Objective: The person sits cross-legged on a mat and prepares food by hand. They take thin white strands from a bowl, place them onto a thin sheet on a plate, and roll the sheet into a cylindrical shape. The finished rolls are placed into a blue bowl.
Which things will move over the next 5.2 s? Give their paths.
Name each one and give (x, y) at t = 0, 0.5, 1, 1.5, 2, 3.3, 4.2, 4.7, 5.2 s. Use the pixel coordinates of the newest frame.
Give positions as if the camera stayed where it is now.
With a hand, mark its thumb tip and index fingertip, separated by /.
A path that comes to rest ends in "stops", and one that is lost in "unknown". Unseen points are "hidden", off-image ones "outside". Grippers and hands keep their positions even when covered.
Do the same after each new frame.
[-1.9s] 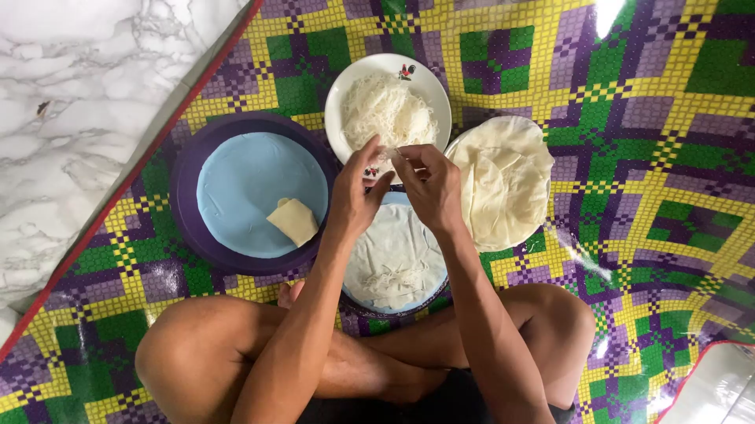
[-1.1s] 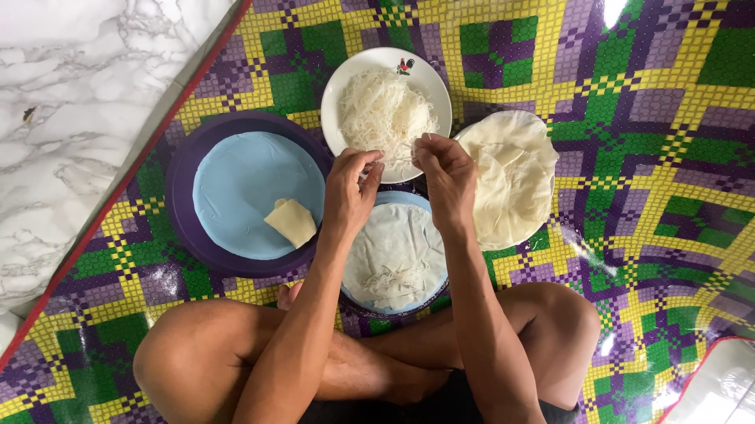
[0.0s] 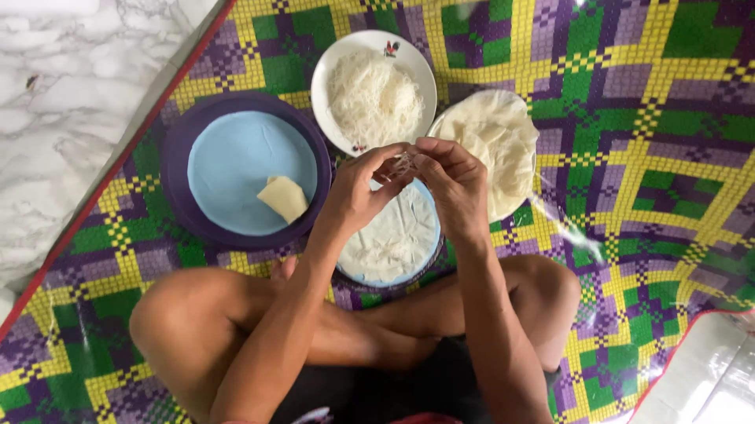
bunch of thin white noodles: (403, 163) (389, 262) (383, 265) (374, 281) (388, 289) (386, 260) stops
left hand: (412, 181)/(411, 148) (378, 253)/(378, 249) (363, 273)/(365, 252) (355, 277)/(361, 256) (373, 290)/(387, 264) (375, 271)/(374, 246) (376, 254)/(373, 257) (373, 254)/(371, 253) (377, 267)/(372, 249)
right hand: (416, 155)/(418, 140) (401, 255)/(396, 244) (411, 264)/(403, 251) (393, 268)/(377, 264) (403, 269)/(389, 257) (406, 263)/(396, 247) (400, 253)/(399, 248) (404, 251)/(402, 251) (403, 268)/(397, 256)

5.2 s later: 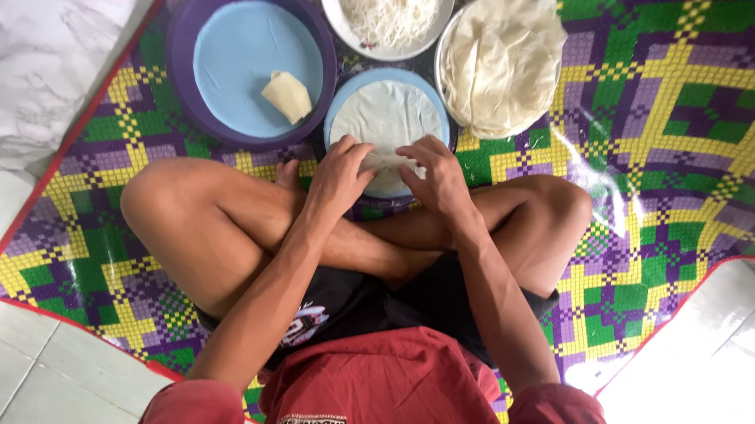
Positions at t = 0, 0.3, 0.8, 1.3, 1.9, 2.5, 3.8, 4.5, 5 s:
left hand: (377, 168)/(372, 150) (378, 160)/(369, 162) (373, 160)/(372, 157) (372, 172)/(372, 150) (374, 167)/(371, 146) (372, 154)/(367, 157) (375, 165)/(372, 157) (363, 153)/(358, 160) (360, 38)/(363, 29)
right hand: (402, 165)/(396, 152) (409, 141)/(406, 141) (403, 162)/(401, 160) (420, 169)/(418, 154) (409, 159)/(403, 149) (401, 149)/(399, 150) (398, 166)/(396, 163) (415, 155)/(411, 148) (389, 54)/(395, 47)

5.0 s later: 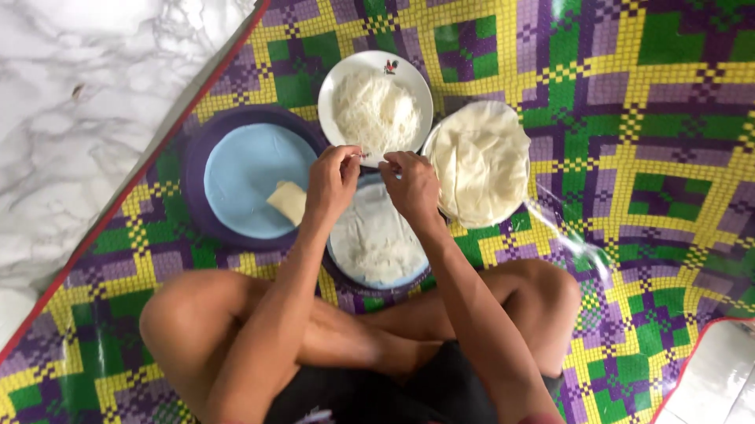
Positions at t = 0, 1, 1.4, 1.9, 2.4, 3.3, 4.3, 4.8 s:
left hand: (358, 158)/(360, 150) (353, 144)/(356, 125) (353, 143)/(355, 127) (368, 157)/(369, 145) (371, 242)/(376, 237) (367, 260)/(360, 258) (368, 267)/(363, 263) (371, 279)/(370, 259)
right hand: (383, 166)/(387, 160) (390, 135)/(391, 131) (388, 133)/(385, 133) (398, 201)/(397, 190) (393, 271)/(385, 272) (413, 267)/(425, 276) (400, 233)/(406, 227) (398, 271)/(389, 247)

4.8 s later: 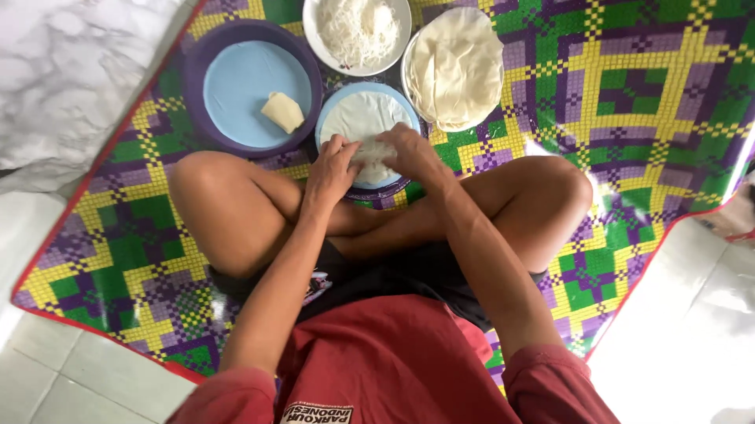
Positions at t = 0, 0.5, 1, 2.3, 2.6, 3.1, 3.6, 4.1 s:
left hand: (360, 166)/(358, 148) (361, 156)/(358, 147) (348, 153)/(346, 149) (338, 64)/(339, 48) (317, 69)/(315, 51) (353, 89)/(364, 81) (348, 138)/(354, 131) (361, 150)/(360, 142)
right hand: (384, 162)/(376, 140) (382, 154)/(376, 140) (376, 140)/(375, 139) (355, 49)/(363, 43) (366, 42)/(365, 42) (376, 92)/(375, 93) (378, 146)/(380, 148) (377, 147)/(377, 145)

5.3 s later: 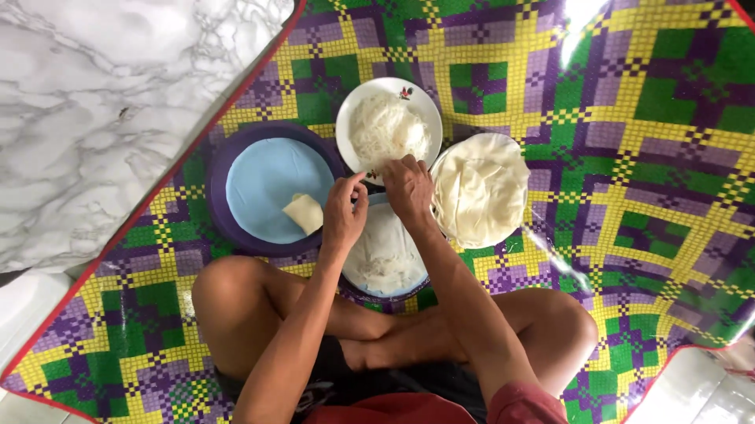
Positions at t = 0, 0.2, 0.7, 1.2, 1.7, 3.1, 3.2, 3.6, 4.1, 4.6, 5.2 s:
pinch of thin white noodles: (393, 168) (400, 172) (402, 169) (411, 195) (397, 266) hidden hidden hidden hidden hidden hidden
left hand: (362, 193)/(365, 177) (356, 188)/(358, 171) (347, 189)/(349, 172) (406, 205)/(397, 163) (388, 269)/(390, 261) (369, 270)/(382, 249) (372, 268)/(388, 247) (377, 267)/(386, 249) (384, 280)/(384, 261) (383, 280)/(378, 276) (374, 281)/(373, 271)
right hand: (386, 172)/(391, 170) (394, 167)/(393, 170) (396, 164)/(393, 162) (419, 190)/(417, 186) (410, 268)/(410, 263) (402, 280)/(395, 264) (398, 288)/(389, 259) (398, 276)/(394, 274) (404, 281)/(394, 266) stops

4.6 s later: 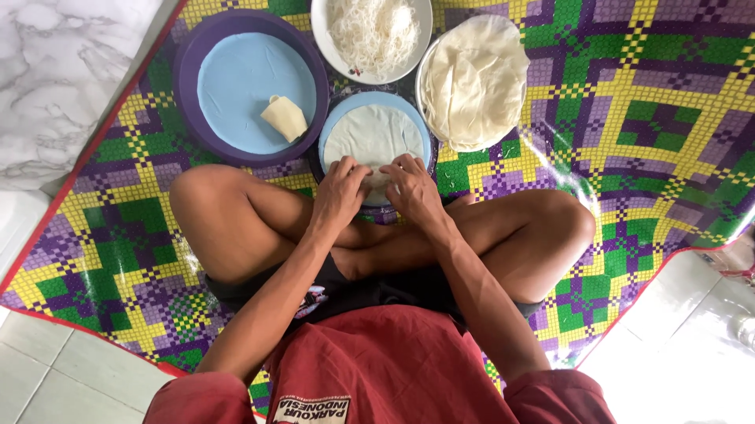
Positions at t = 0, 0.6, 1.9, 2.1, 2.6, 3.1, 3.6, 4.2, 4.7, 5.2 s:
pinch of thin white noodles: hidden hidden hidden (381, 50) (377, 32) (383, 37) (370, 26) (371, 57) (352, 163) (371, 174)
left hand: (370, 181)/(365, 175) (361, 182)/(359, 171) (345, 78)/(349, 69) (341, 64)/(347, 51) (375, 59)/(364, 2) (370, 42)/(372, 35) (361, 16)/(365, 5) (353, 51)/(355, 45) (346, 155)/(351, 148) (358, 171)/(363, 163)
right hand: (391, 186)/(383, 170) (390, 185)/(381, 169) (373, 56)/(373, 63) (382, 52)/(381, 50) (388, 33)/(382, 18) (405, 39)/(399, 29) (375, 39)/(372, 25) (384, 66)/(386, 59) (368, 175)/(358, 174) (402, 175)/(388, 167)

